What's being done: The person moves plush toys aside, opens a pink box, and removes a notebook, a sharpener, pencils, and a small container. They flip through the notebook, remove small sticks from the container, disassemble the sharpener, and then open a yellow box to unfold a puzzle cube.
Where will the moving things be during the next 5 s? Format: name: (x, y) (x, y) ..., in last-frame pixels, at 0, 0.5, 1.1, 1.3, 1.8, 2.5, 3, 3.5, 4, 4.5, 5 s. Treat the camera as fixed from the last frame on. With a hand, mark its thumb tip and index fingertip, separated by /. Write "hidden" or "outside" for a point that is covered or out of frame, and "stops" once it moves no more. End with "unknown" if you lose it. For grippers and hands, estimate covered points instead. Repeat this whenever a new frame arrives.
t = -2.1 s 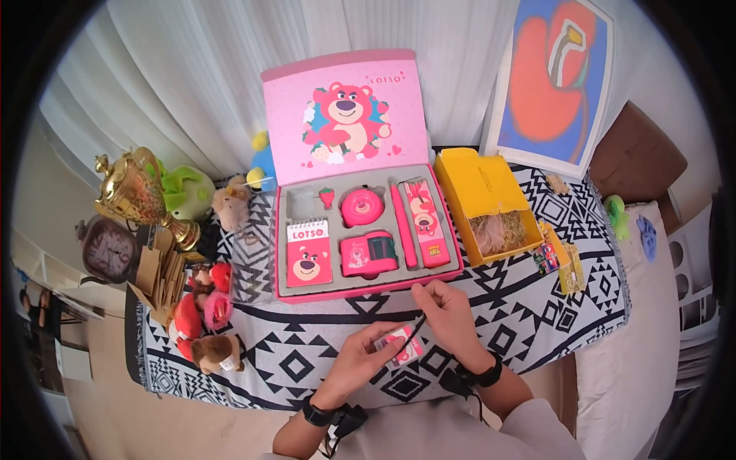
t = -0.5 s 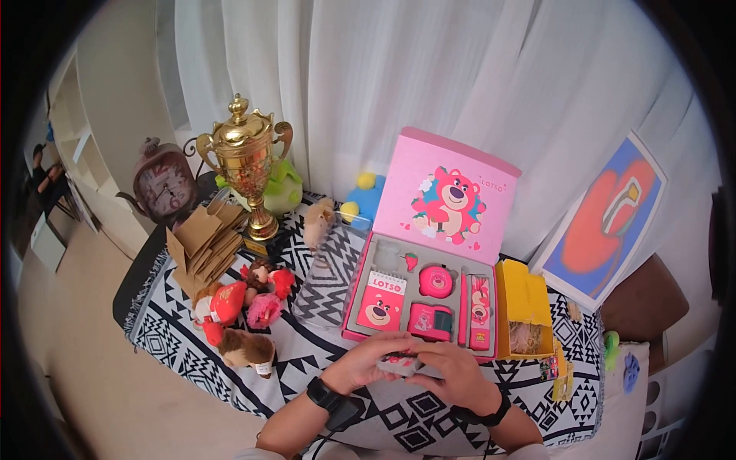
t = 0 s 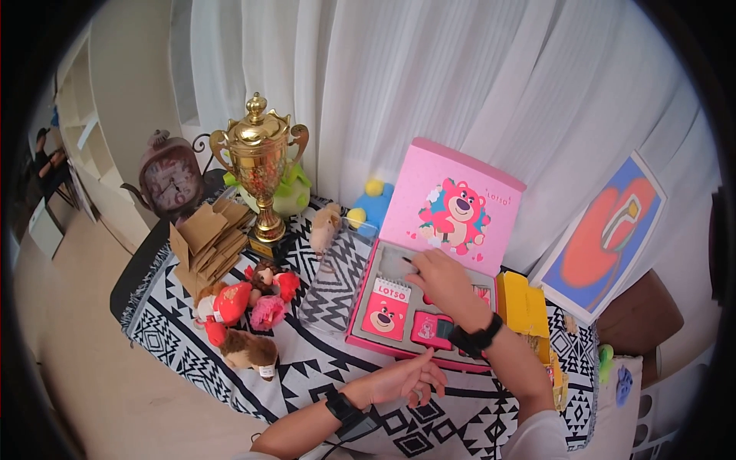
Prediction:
small pink container with black band: (415, 263) (389, 256) (392, 265) stops
multicolored folding puzzle cube: (547, 376) (547, 376) (547, 376) (547, 376) (547, 376) (547, 376) (554, 380) (567, 385) stops
translucent yellow case: (560, 391) (560, 391) (560, 391) (560, 391) (560, 391) (560, 391) (560, 391) (559, 381) (545, 352) (522, 335) (517, 335)
left hand: (427, 347)/(443, 381) (441, 367)/(439, 384) (445, 385)/(441, 391) (445, 390)/(442, 395) (443, 391)/(440, 395) (435, 390)/(436, 395) (434, 391)/(435, 396) (437, 392)/(436, 397) stops
right hand: (412, 279)/(419, 264) (392, 276)/(389, 270) (389, 305)/(388, 273) (368, 314)/(387, 275) (481, 300)/(489, 273) (548, 402)/(561, 394) (530, 394)/(546, 385) (547, 389)/(567, 380) (543, 362)/(551, 351) (514, 339)/(536, 339) (516, 339)/(525, 337)

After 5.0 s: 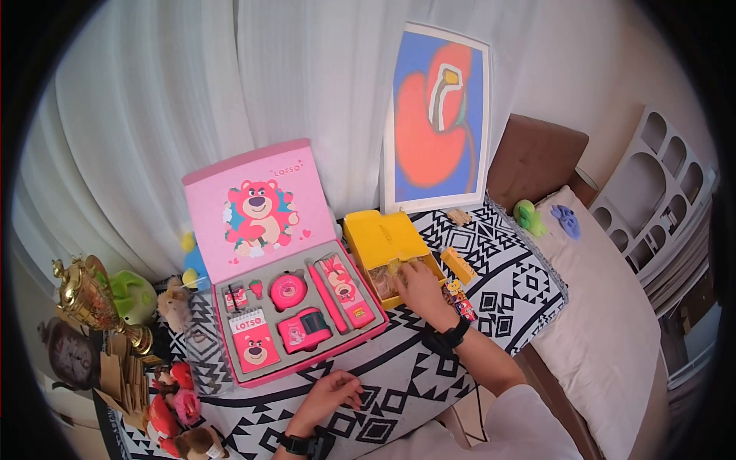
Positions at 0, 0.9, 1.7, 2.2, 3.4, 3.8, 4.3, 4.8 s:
multicolored folding puzzle cube: (459, 299) (463, 302) (359, 370) (357, 358) (358, 367) (363, 361) (358, 369) (355, 359)
left hand: (356, 381)/(359, 384) (357, 384)/(358, 384) (343, 369)/(344, 368) (355, 383)/(345, 359) (328, 365)/(342, 380) (366, 392)/(354, 361) (355, 384)/(346, 355) (348, 376)/(344, 356)
right hand: (397, 277)/(406, 268) (454, 320)/(467, 299) (374, 355)/(368, 350) (385, 367)/(370, 342) (386, 384)/(366, 356) (386, 372)/(369, 338) (387, 366)/(364, 356) (398, 367)/(380, 356)

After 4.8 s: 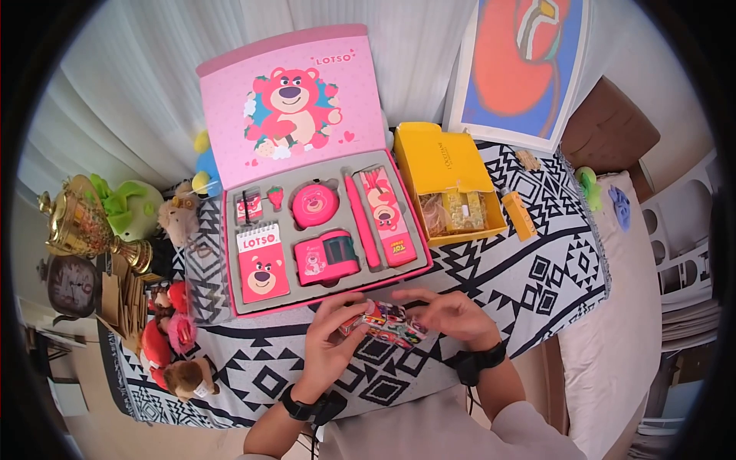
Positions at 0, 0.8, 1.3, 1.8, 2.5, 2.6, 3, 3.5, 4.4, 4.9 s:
multicolored folding puzzle cube: (385, 324) (394, 334) (395, 326) (397, 308) (399, 341) (397, 340) (389, 339) (393, 327) (385, 333) (378, 327)
left hand: (369, 329)/(370, 304) (400, 366)/(379, 325) (398, 355)/(381, 315) (373, 339)/(353, 293) (383, 358)/(380, 319) (385, 356)/(383, 315) (376, 334)/(381, 321) (387, 347)/(382, 313) (383, 339)/(384, 324) (365, 329)/(358, 300)
right hand: (431, 332)/(413, 313) (412, 361)/(387, 304) (397, 359)/(387, 292) (435, 320)/(428, 273) (421, 349)/(395, 307) (419, 347)/(393, 306) (412, 358)/(386, 299) (410, 325)/(398, 299) (433, 325)/(402, 292) (418, 324)/(404, 308)

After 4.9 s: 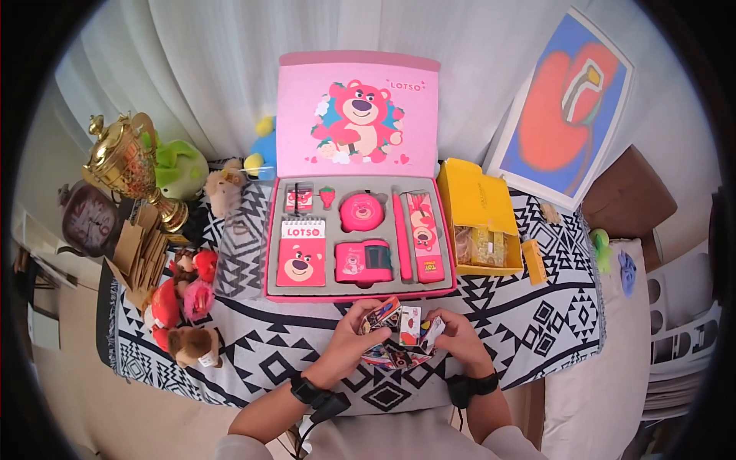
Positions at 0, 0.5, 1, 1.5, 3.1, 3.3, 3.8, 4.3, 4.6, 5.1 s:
multicolored folding puzzle cube: (399, 333) (426, 334) (430, 331) (419, 332) (527, 260) (520, 256) (525, 255) (519, 247) (517, 245) (508, 243)
left hand: (389, 332)/(386, 306) (393, 335)/(401, 314) (386, 324)/(403, 312) (389, 341)/(392, 323) (387, 337)/(397, 334) stops
right hand: (437, 336)/(424, 321) (441, 311)/(440, 307) (503, 296)/(449, 302) (448, 339)/(430, 321) (511, 266)/(533, 256) (503, 259)/(520, 256) (515, 258)/(531, 254) (511, 249)/(521, 247) (497, 250)/(506, 245) (494, 246)/(504, 243)

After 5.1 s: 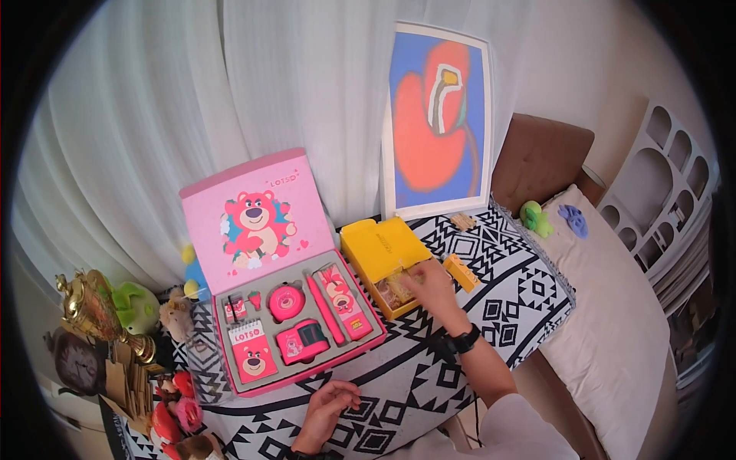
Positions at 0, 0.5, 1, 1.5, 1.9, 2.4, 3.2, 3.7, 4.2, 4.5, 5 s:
yellow cardboard box: (388, 266) (388, 266) (388, 266) (388, 266) (388, 266) (388, 266) (384, 251) (387, 254) (379, 270) stops
multicolored folding puzzle cube: (416, 274) (432, 273) (432, 273) (432, 273) (432, 273) (432, 273) hidden hidden hidden hidden hidden
slim orange box: (461, 273) (457, 267) (474, 260) (424, 284) (389, 292) (386, 286) hidden hidden hidden hidden hidden
left hand: (348, 395)/(354, 389) (355, 399)/(359, 394) (360, 401)/(363, 395) (360, 400)/(363, 394) (360, 400)/(363, 394) (360, 399)/(363, 394) (360, 398)/(363, 393) stops
right hand: (409, 281)/(418, 273) (461, 278)/(467, 269) (468, 275)/(476, 262) (431, 293)/(432, 281) (397, 305)/(395, 292) (387, 297)/(393, 282) (399, 289)/(397, 248) (417, 281)/(415, 273) (399, 276)/(398, 255) (300, 204)/(292, 177) (250, 178)/(257, 163)

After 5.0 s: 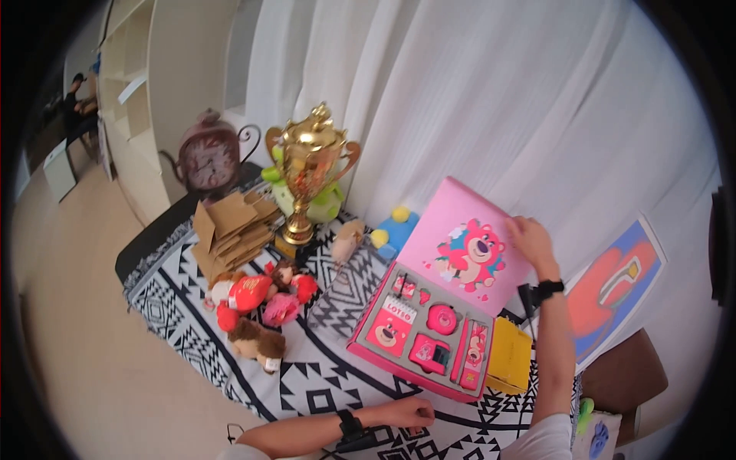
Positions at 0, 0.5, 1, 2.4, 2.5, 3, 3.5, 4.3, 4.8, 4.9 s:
pink Lotso gift box: (442, 305) (432, 335) (421, 331) stops
tan plush in red outfit: (243, 292) (243, 292) (243, 292) (243, 292) (243, 292) (250, 278) (324, 326) (391, 237) (381, 242) (380, 242)
left hand: (433, 421)/(431, 421) (433, 422)/(430, 422) (433, 423)/(430, 424) (300, 342)/(271, 333) (282, 313)/(256, 298) (231, 250)/(239, 244) (320, 336)/(313, 307) (399, 249)/(395, 222) (382, 256)/(376, 217) (380, 257)/(377, 216)
right hand: (509, 227)/(515, 221) (450, 371)/(454, 336) (417, 392)/(423, 356) (372, 399)/(364, 392) (369, 404)/(363, 401) (367, 408)/(361, 414) stops

